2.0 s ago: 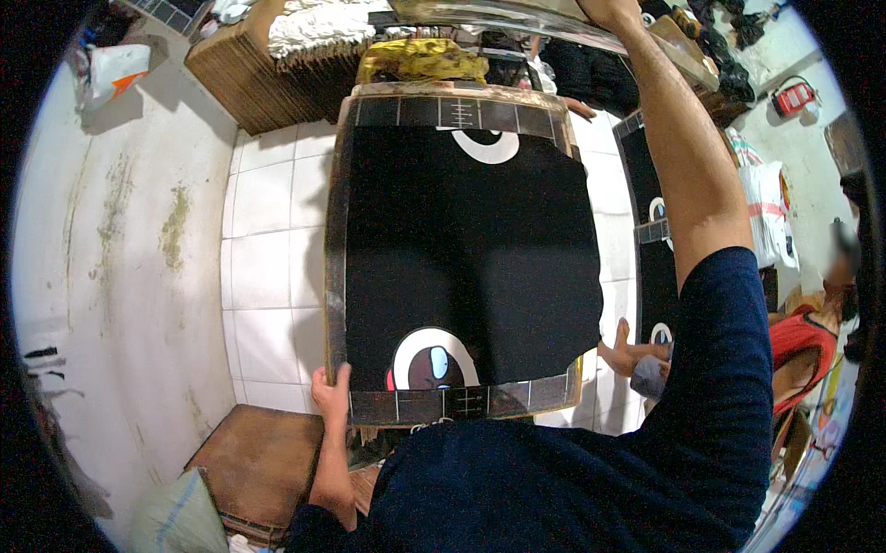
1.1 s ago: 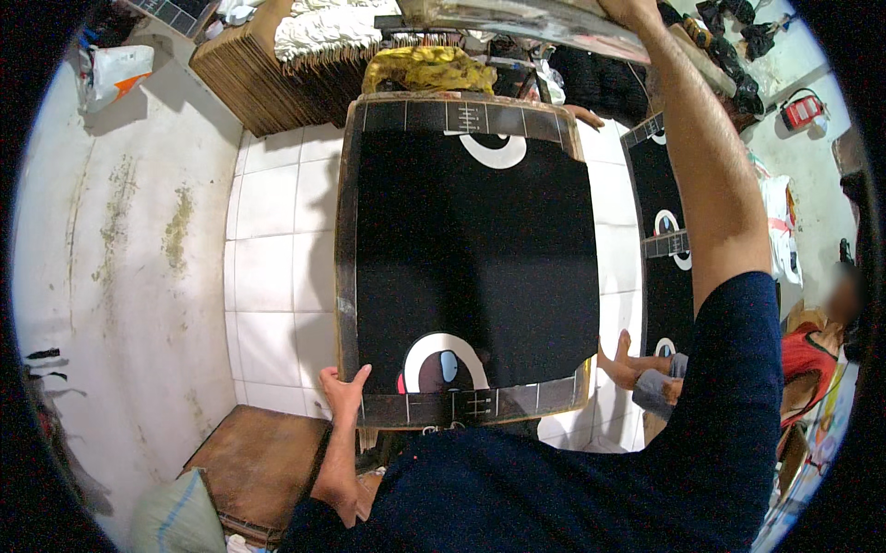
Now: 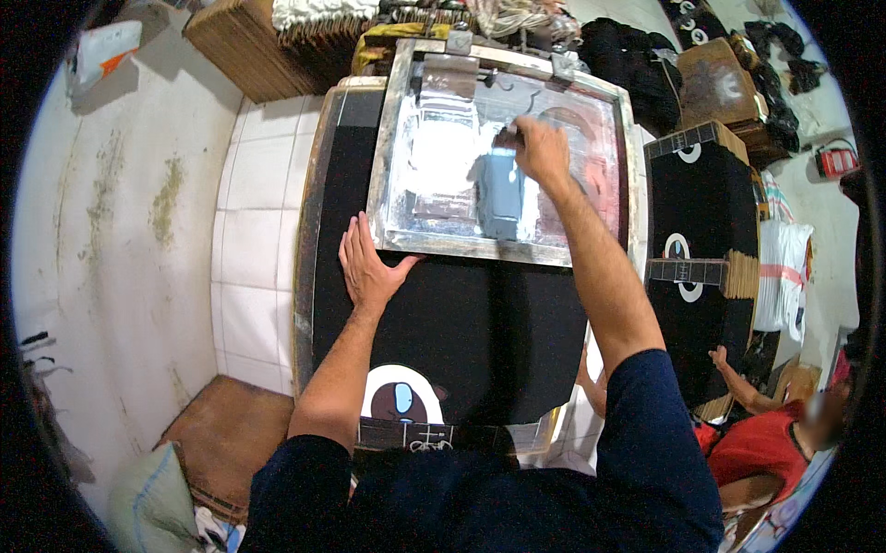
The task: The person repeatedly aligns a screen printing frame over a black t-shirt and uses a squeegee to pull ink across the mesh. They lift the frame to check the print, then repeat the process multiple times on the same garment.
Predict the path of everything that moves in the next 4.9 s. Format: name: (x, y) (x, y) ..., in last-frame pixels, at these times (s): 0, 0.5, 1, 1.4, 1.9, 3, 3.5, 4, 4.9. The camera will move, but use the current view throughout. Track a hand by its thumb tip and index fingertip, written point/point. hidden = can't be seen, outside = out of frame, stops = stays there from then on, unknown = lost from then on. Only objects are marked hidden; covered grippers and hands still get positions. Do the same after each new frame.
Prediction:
hinged screen printing frame: (501, 155) (499, 149) (497, 152) (492, 148) (485, 149) (488, 146) (476, 153) (473, 147) (486, 150)
narrow reddish-brown squeegee: (512, 135) (512, 146) (509, 176) (517, 241) stops
wide grey-brown squeegee: (451, 75) (451, 75) (451, 75) (451, 75) (431, 78) (414, 157) (432, 131) (439, 100) (450, 76)
right hand: (519, 146)/(513, 133) (517, 157)/(512, 147) (519, 181)/(523, 171) (526, 259)/(524, 229) (458, 99)/(464, 65) (467, 171)/(463, 161) (473, 149)/(469, 121) (462, 116)/(469, 94) (523, 117)/(532, 114)

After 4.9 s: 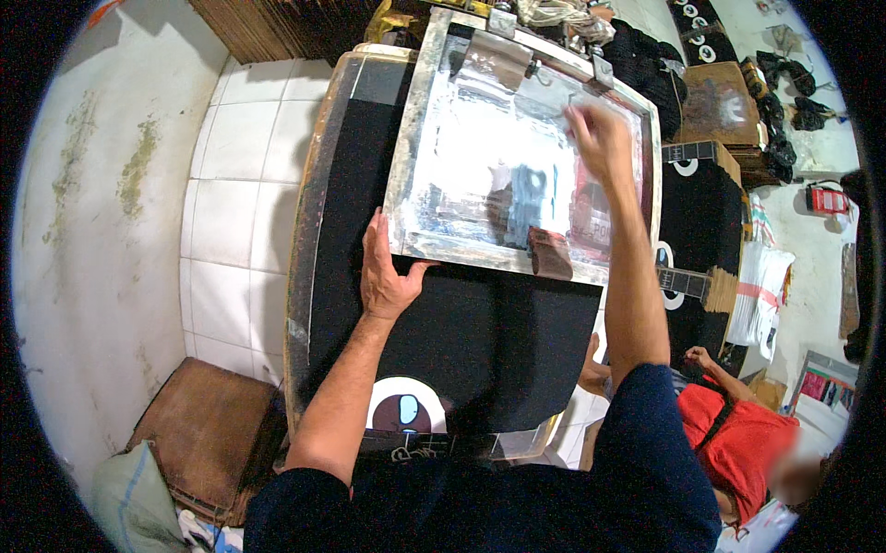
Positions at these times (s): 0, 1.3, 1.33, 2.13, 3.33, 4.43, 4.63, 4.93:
hinged screen printing frame: (526, 152) (534, 160) (535, 159) (534, 157) (555, 167) (650, 22) (635, 20) (647, 20)
narrow reddish-brown squeegee: (551, 253) (589, 173) (590, 171) (553, 192) (567, 246) hidden hidden hidden
left hand: (433, 259)/(383, 215) (424, 260)/(380, 218) (424, 258)/(381, 217) (427, 255)/(384, 213) (434, 242)/(384, 195) (308, 395)/(305, 388) (300, 400)/(296, 395) (285, 408)/(281, 407)
right hand: (563, 120)/(569, 117) (576, 179)/(589, 178) (573, 178)/(587, 175) (555, 207)/(556, 188) (555, 242)/(574, 228) (763, 32)/(763, 36) (766, 36)/(764, 39) (761, 24)/(759, 30)

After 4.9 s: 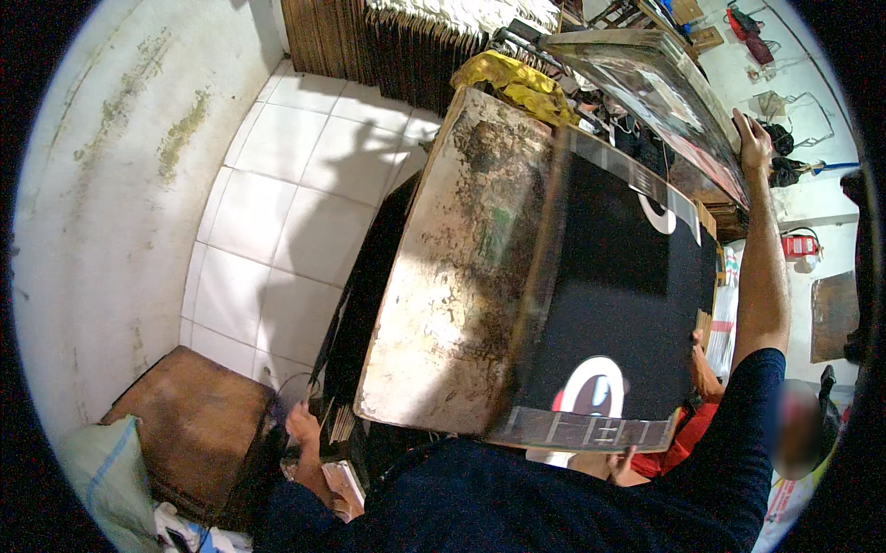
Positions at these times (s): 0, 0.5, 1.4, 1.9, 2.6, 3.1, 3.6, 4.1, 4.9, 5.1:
hinged screen printing frame: (662, 108) (673, 109) (689, 156) (675, 136) (681, 146) (664, 136) (690, 121) (674, 105) (657, 178) (603, 203)
narrow reddish-brown squeegee: hidden hidden hidden hidden hidden hidden hidden hidden (682, 180) (593, 249)
board with black printed t-shirt: (363, 290) (371, 229) (474, 276) (452, 252) (480, 289) (483, 284) (485, 280) (503, 277) (499, 285) (499, 285)
left hand: (304, 405)/(299, 404) (332, 213)/(322, 218) (496, 384)/(481, 362) (288, 361)/(304, 362) (355, 368)/(335, 359) (367, 366)/(334, 355) (384, 343)/(346, 323) (562, 240)/(564, 202) (563, 175)/(545, 147) (494, 208)/(489, 219)
right hand: (735, 111)/(735, 113) (724, 93)/(728, 93) (716, 115)/(718, 116) (722, 121)/(723, 126) (723, 116)/(727, 121) (732, 107)/(733, 111) (741, 97)/(740, 101) (744, 74)/(746, 83) (671, 177)/(682, 182) (584, 246)/(598, 243)

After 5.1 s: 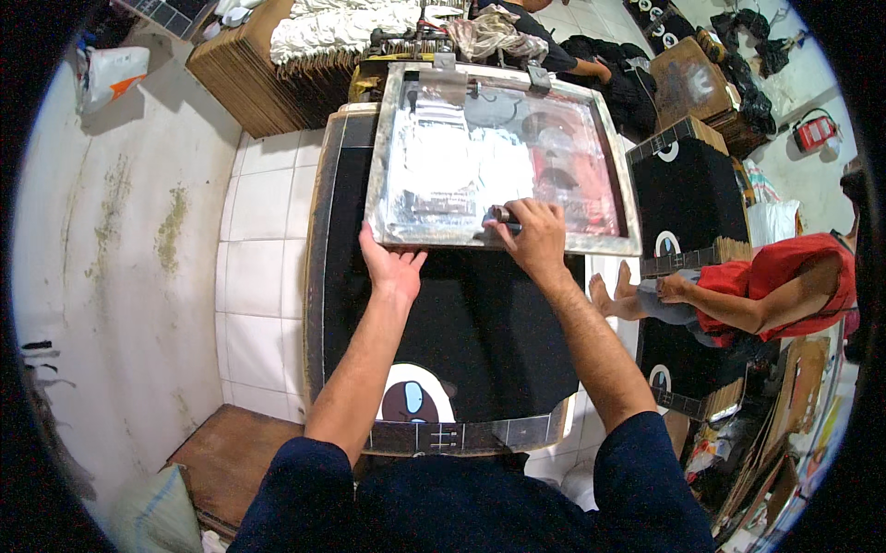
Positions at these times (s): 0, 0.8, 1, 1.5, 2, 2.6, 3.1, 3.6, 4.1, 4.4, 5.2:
hinged screen printing frame: (501, 159) (489, 159) (490, 161) (489, 163) (485, 159) (487, 160) (488, 161) (489, 162) (485, 161) (478, 157) (475, 154)
narrow reddish-brown squeegee: (507, 216) (490, 163) (489, 200) (503, 217) (497, 165) (498, 173) (497, 169) (508, 232) stops
wide grey-brown squeegee: (443, 90) (443, 90) (443, 90) (443, 90) (443, 90) (443, 90) (443, 90) (443, 90) (439, 97) (434, 104) (418, 156)
left hand: (362, 216)/(391, 224) (416, 262)/(369, 221) stops
right hand: (494, 216)/(511, 207) (501, 171)/(488, 163) (504, 200)/(493, 199) (513, 219)/(507, 210) (503, 167)/(503, 159) (512, 175)/(506, 167) (502, 174)/(503, 168) (513, 256)/(511, 225) (443, 110)/(443, 78) (443, 116)/(433, 98) (443, 156)/(433, 150)

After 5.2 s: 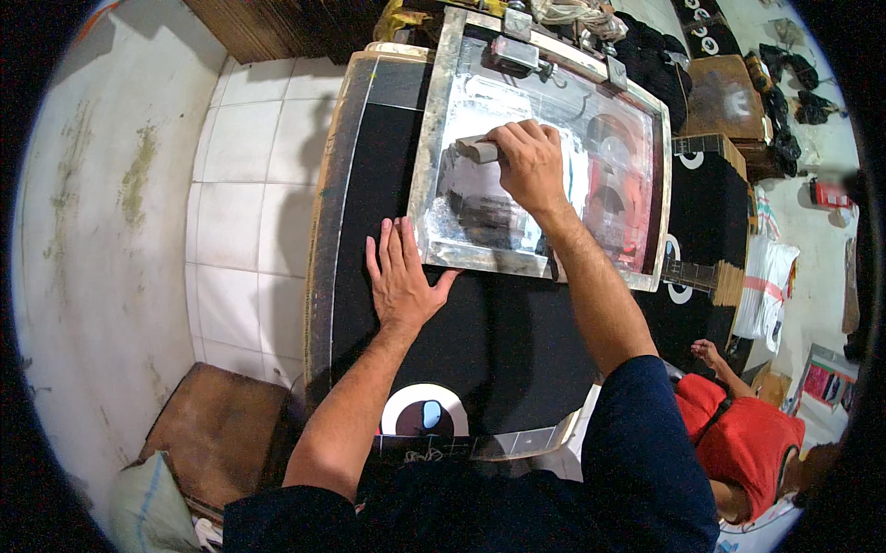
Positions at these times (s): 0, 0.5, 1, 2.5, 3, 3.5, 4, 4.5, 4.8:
narrow reddish-brown squeegee: (559, 265) (559, 265) (559, 265) (559, 265) (559, 265) (559, 265) (559, 265) (559, 265) (575, 214)
wide grey-brown squeegee: (485, 151) (520, 82) (528, 109) (500, 161) (518, 133) (510, 102) (513, 60) stops
left hand: (454, 269)/(404, 217) (454, 269)/(404, 218) (455, 268)/(405, 217) (455, 266)/(400, 212) (457, 263)/(411, 219) (456, 264)/(404, 220) (442, 257)/(395, 219) (438, 257)/(395, 217) (430, 258)/(389, 215)
right hand: (503, 146)/(495, 137) (518, 98)/(525, 72) (519, 124)/(535, 109) (516, 173)/(512, 162) (522, 155)/(520, 123) (510, 122)/(515, 97) (516, 85)/(516, 54) (555, 249)/(566, 200) (576, 227)/(578, 205)

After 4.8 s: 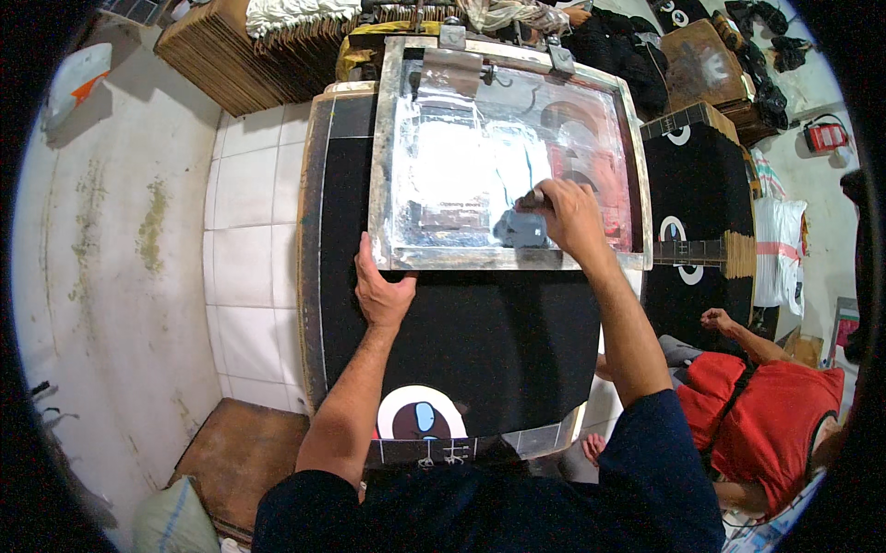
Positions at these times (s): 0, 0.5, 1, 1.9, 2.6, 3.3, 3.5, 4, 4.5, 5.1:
hinged screen printing frame: (508, 156) (509, 156) (512, 155) (596, 21) (572, 9) (595, 8) (594, 22) (604, 24) (599, 33) (594, 36)
narrow reddish-brown squeegee: (533, 202) (517, 128) (531, 241) (683, 4) outside outside outside outside outside hidden
board with black printed t-shirt: hidden hidden hidden hidden (347, 318) (253, 343) (247, 469) (403, 365) (397, 268) (488, 303)
left hand: (408, 268)/(362, 232) (412, 263)/(360, 233) (409, 261)/(359, 230) (283, 252)/(266, 238) (335, 427)/(332, 421) (204, 344)/(199, 351) (190, 473)/(186, 481) (556, 447)/(566, 432) (267, 370)/(260, 369) (308, 384)/(322, 395)
right hand: (542, 216)/(538, 193) (521, 141)/(518, 118) (542, 248)/(535, 231) outside outside outside outside outside outside outside

